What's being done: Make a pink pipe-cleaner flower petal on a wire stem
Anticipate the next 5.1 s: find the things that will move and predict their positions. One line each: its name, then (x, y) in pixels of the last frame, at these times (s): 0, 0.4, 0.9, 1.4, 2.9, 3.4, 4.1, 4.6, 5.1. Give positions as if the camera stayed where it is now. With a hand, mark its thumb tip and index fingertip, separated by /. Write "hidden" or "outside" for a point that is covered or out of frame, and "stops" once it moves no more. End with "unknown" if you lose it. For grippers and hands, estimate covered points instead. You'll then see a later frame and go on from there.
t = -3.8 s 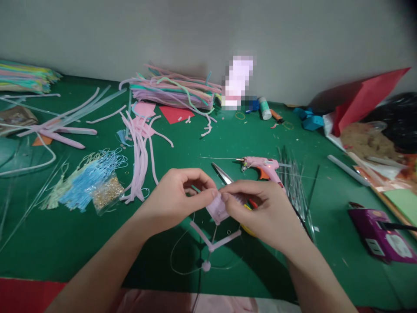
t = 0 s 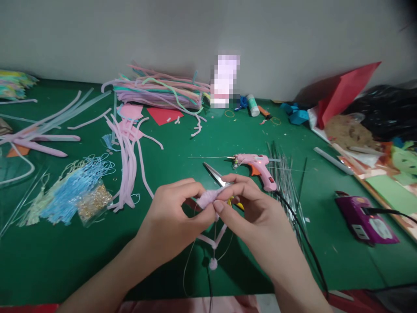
pink pipe-cleaner petal on wire frame: (210, 202) (216, 207) (212, 209) (210, 210) (210, 214) (208, 211) (217, 207) (219, 206) (232, 218)
left hand: (210, 201)/(201, 217) (217, 194)/(212, 196) (217, 194)/(213, 194) (214, 195)/(211, 196) (207, 180)/(207, 197) (212, 189)/(206, 197) (218, 204)/(218, 203) (221, 208)/(217, 210) (234, 222)/(230, 201)
right hand: (217, 203)/(218, 203) (223, 199)/(223, 199) (218, 201)/(219, 203) (218, 199)/(218, 205) (218, 199)/(219, 208) (222, 197)/(219, 198) (220, 185)/(220, 197) (214, 189)/(221, 201) (244, 186)/(227, 189)

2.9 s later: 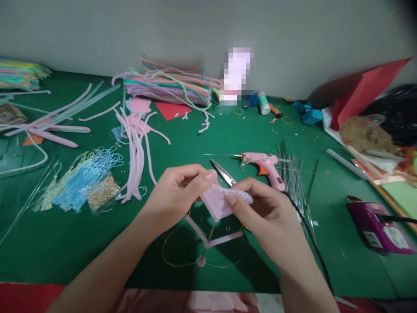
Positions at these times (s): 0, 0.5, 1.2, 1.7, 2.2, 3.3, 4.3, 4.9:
pink pipe-cleaner petal on wire frame: (218, 210) (216, 207) (225, 203) (226, 203) (241, 215) (224, 205) (215, 202) (218, 194)
scissors with red and yellow handles: (233, 183) (233, 183) (233, 183) (233, 183) (233, 183) (233, 183) (233, 183) (296, 195)
left hand: (217, 175)/(216, 193) (221, 185)/(214, 193) (226, 201)/(225, 200) (229, 205)/(223, 207) (244, 219)/(239, 198) (230, 195)/(222, 197) (220, 184)/(217, 190) (232, 203)/(225, 198)
right hand: (226, 195)/(227, 205) (231, 194)/(227, 194) (229, 182)/(228, 193) (223, 186)/(229, 198) (256, 183)/(237, 186) (236, 185)/(230, 192) (244, 204)/(246, 193) (266, 209)/(278, 187)

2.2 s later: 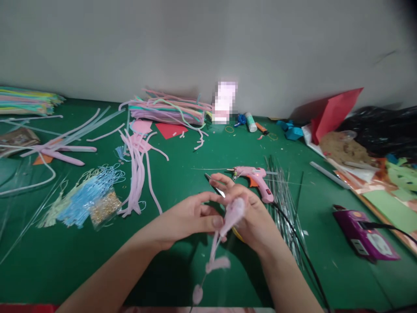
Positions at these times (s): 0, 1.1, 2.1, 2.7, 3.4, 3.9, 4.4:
pink pipe-cleaner petal on wire frame: (229, 223) (215, 214) (208, 212) (211, 206) (207, 205) (211, 207) (207, 206)
scissors with red and yellow handles: (223, 195) (223, 195) (223, 195) (270, 203) (248, 208) (249, 205) (245, 203)
left hand: (230, 225)/(229, 209) (219, 206)/(214, 208) (212, 196)/(210, 202) (223, 213)/(218, 210) (210, 215)/(216, 199) (213, 219)/(218, 204) (209, 218)/(212, 207)
right hand: (239, 194)/(225, 197) (224, 197)/(220, 204) (236, 215)/(238, 205) (255, 219)/(265, 198) (267, 209)/(261, 193) (264, 211)/(257, 194) (268, 209)/(258, 195)

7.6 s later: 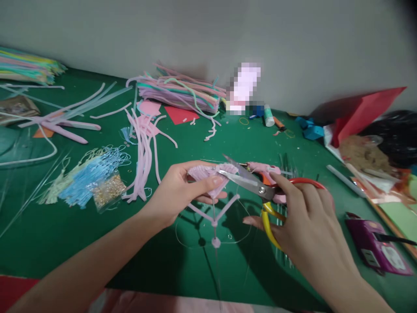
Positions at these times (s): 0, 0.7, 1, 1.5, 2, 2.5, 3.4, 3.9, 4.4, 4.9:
pink pipe-cleaner petal on wire frame: (214, 188) (211, 190) (212, 192) (210, 193) (205, 189) (203, 190) (205, 193) (204, 197) (211, 207) (210, 209)
scissors with red and yellow handles: (267, 192) (267, 189) (270, 194) (266, 196) (264, 192) (261, 186) (260, 190) (256, 200) (238, 213) (238, 213)
left hand: (226, 180)/(224, 173) (225, 182)/(220, 178) (224, 183)/(223, 169) (222, 185)/(222, 174) (217, 181)/(214, 167) (215, 182)/(210, 172) (213, 187)/(213, 179) (217, 191)/(207, 185) (228, 205)/(215, 199) (230, 208)/(215, 201)
right hand: (254, 207)/(275, 175) (259, 199)/(280, 170) (271, 201)/(287, 180) (271, 203)/(275, 179) (269, 198)/(276, 175) (282, 193)/(269, 179) (274, 190)/(270, 192) (255, 210)/(260, 204) (224, 187)/(229, 202) (219, 198)/(225, 202)

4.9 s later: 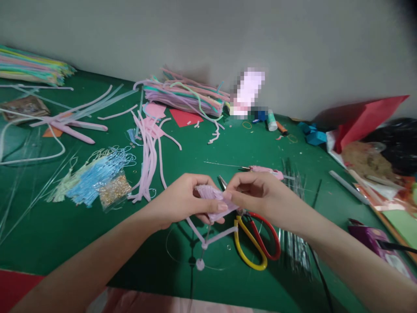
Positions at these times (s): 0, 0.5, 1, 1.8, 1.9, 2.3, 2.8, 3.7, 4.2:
pink pipe-cleaner petal on wire frame: (214, 211) (216, 210) (220, 200) (214, 195) (214, 193) (213, 191) (209, 197) (204, 208) (207, 198)
left hand: (235, 210)/(219, 203) (230, 209)/(212, 197) (221, 219)/(215, 215) (221, 205)/(222, 203) (221, 203)/(221, 200) (219, 197)/(219, 195) (221, 190)/(218, 187) (222, 192)/(216, 198) (221, 204)/(213, 205)
right hand: (224, 200)/(230, 205) (222, 200)/(229, 205) (228, 187)/(234, 195) (214, 200)/(219, 203) (215, 199)/(215, 200) (233, 178)/(224, 195) (228, 191)/(226, 200) (217, 196)/(221, 203) (218, 193)/(219, 196)

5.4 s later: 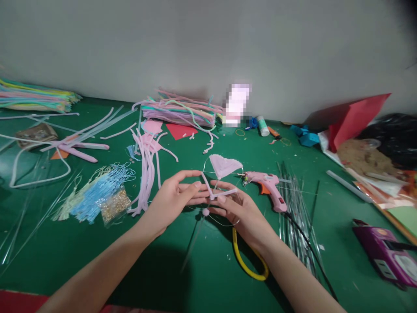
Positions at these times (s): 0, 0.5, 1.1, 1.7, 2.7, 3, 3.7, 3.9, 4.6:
pink pipe-cleaner petal on wire frame: (221, 172) (216, 180) (224, 190) (222, 188) (230, 179) (227, 175) (220, 157) (213, 160) (212, 175)
left hand: (206, 183)/(204, 175) (205, 184)/(203, 184) (213, 207)/(215, 201) (208, 197)/(211, 191) (213, 227)/(217, 228) (211, 221)/(216, 221) (215, 199)/(210, 194) (219, 206)/(214, 206) (195, 201)/(197, 201)
right hand: (221, 192)/(213, 183) (209, 207)/(205, 196) (224, 191)/(220, 192) (219, 196)/(217, 200) (230, 186)/(225, 191) (232, 185)/(223, 188) (229, 185)/(223, 186) (227, 185)/(220, 187) (233, 201)/(221, 207)

